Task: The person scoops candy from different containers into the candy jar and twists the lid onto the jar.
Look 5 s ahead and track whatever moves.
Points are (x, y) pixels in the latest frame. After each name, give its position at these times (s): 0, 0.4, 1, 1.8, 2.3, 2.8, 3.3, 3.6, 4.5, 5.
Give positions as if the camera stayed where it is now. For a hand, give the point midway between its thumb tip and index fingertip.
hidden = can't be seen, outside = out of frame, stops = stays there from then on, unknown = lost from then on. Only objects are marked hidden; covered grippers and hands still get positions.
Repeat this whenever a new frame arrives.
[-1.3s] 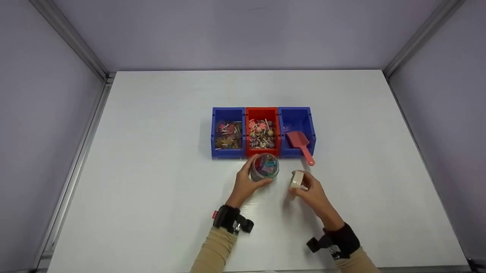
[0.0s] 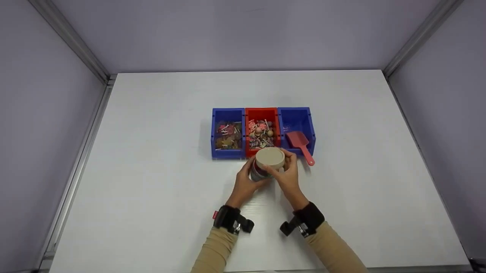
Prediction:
right hand: (273, 156) (269, 160) (267, 163) (267, 164) (263, 165) stops

